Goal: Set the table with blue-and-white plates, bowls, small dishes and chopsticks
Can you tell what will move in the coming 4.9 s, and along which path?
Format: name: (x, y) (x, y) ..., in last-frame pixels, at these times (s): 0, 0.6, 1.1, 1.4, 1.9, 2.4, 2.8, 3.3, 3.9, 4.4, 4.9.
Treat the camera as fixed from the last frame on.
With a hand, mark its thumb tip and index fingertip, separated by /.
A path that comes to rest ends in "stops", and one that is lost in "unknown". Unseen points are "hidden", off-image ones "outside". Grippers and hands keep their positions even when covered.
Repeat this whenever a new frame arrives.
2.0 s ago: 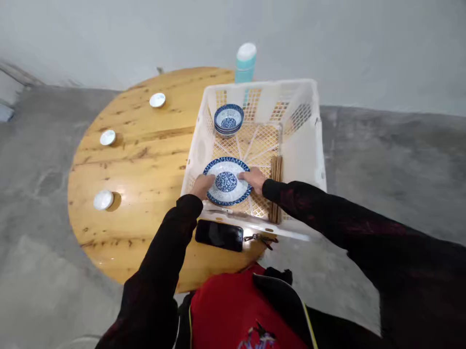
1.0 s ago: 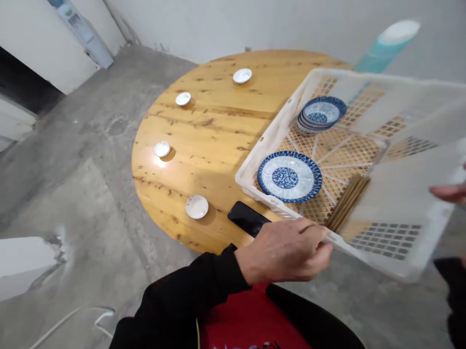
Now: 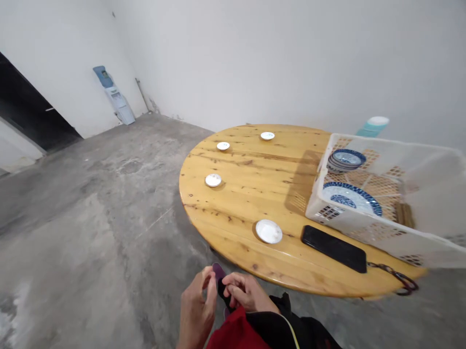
small white dish: (267, 136) (267, 136) (267, 136) (267, 136) (267, 136) (267, 136) (267, 136) (267, 136) (268, 132) (227, 144) (229, 146)
left hand: (210, 279)/(213, 269) (177, 221)/(181, 219) (162, 197)/(169, 198) (147, 181)/(154, 184) (167, 167)/(172, 171) (187, 142)/(190, 147) (226, 127)/(226, 130) (260, 127)/(257, 130) (260, 129)/(260, 130) (228, 134)/(227, 137) (229, 137)/(233, 140)
right hand: (225, 288)/(222, 286) (185, 221)/(183, 222) (170, 199)/(167, 201) (157, 190)/(157, 193) (171, 178)/(171, 180) (185, 153)/(184, 156) (197, 152)/(197, 157) unknown

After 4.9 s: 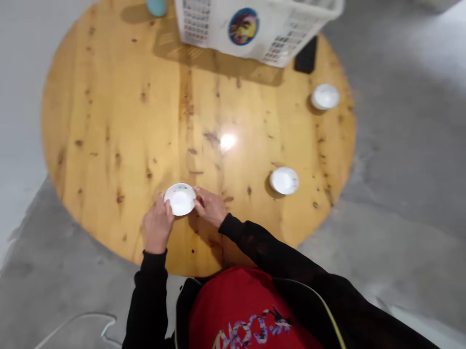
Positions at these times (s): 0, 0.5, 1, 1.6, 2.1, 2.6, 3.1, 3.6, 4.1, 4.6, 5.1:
small white dish: (180, 199) (186, 198) (285, 182) (276, 176) (271, 175) (272, 177) (321, 200) (390, 184) (407, 167) (386, 116) (342, 91)
left hand: (168, 202)/(165, 194) (176, 200)/(176, 197) (280, 189)/(279, 186) (281, 182)/(272, 175) (275, 180)/(264, 172) unknown
right hand: (195, 201)/(190, 191) (203, 197)/(199, 200) (305, 183)/(293, 180) (301, 172)/(289, 165) (295, 171)/(285, 168) (294, 179)/(285, 177) (348, 203)/(333, 196) (432, 184)/(404, 179) (447, 162)/(418, 160) (412, 106)/(387, 109) (370, 75)/(349, 79)

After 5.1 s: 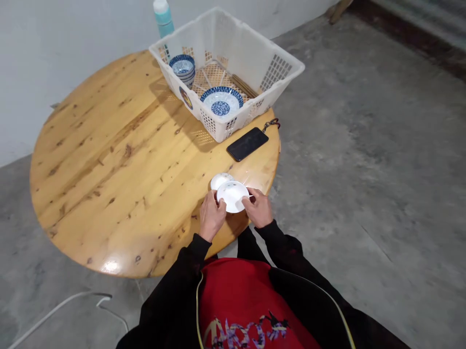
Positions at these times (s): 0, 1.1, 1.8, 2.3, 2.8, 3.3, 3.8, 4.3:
small white dish: (233, 197) (220, 187) (224, 192) (257, 187) (277, 185) (275, 142) (259, 64) (222, 45)
left hand: (221, 200)/(220, 195) (212, 194)/(205, 186) (218, 190)/(216, 190) (251, 185)/(244, 186) (262, 182)/(262, 182) (251, 145)/(258, 151) (255, 73)/(241, 69) (220, 48)/(217, 48)
right hand: (244, 198)/(240, 191) (231, 183)/(228, 182) (232, 188)/(230, 186) (264, 184)/(255, 183) (282, 180)/(268, 174) (278, 147)/(264, 148) (261, 68)/(253, 79) (225, 54)/(224, 54)

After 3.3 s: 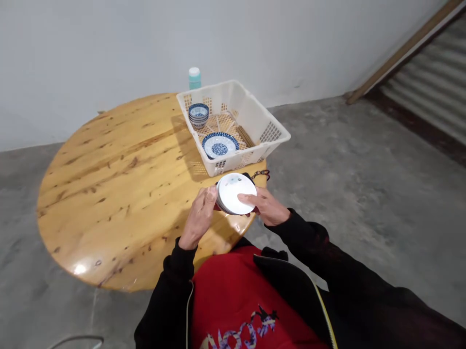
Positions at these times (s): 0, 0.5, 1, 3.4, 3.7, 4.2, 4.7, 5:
small white dish: (237, 193) (243, 132) (230, 108) (227, 111) stops
left hand: (213, 190)/(224, 196) (236, 137)/(230, 130) (228, 108)/(227, 107) (219, 97)/(221, 99) (211, 163)/(211, 162) (241, 223)/(238, 223) (243, 220)/(241, 219) (240, 217)/(239, 216)
right hand: (237, 198)/(233, 194) (243, 134)/(240, 138) (232, 112)/(232, 112) (256, 112)/(253, 115) (268, 157)/(263, 158) (260, 208)/(255, 209) (260, 211)/(254, 211) (258, 209)/(251, 210)

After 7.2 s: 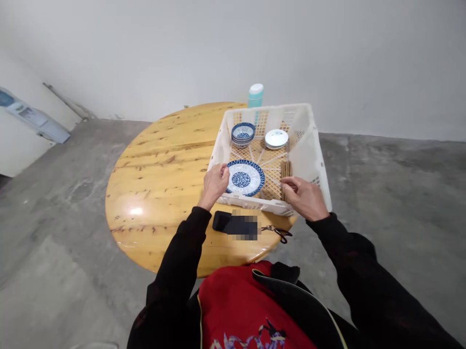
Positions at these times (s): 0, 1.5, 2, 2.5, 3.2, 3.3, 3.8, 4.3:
blue-and-white plate: (242, 179) (245, 173) (245, 156) (196, 241) (133, 295) (133, 286) (137, 242) (146, 223)
right hand: (283, 186)/(279, 183) (254, 169)/(261, 169) (259, 153)/(260, 150) (205, 234)/(207, 230) (143, 286)/(148, 285) (143, 278)/(147, 277) (147, 238)/(149, 238) (153, 226)/(158, 224)

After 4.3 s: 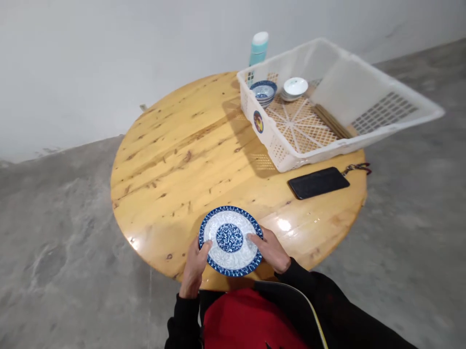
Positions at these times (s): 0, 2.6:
blue-and-white plate: (230, 239) (192, 170)
left hand: (212, 241)/(214, 236) (177, 174)/(180, 171)
right hand: (248, 235)/(243, 231) (200, 178)/(199, 180)

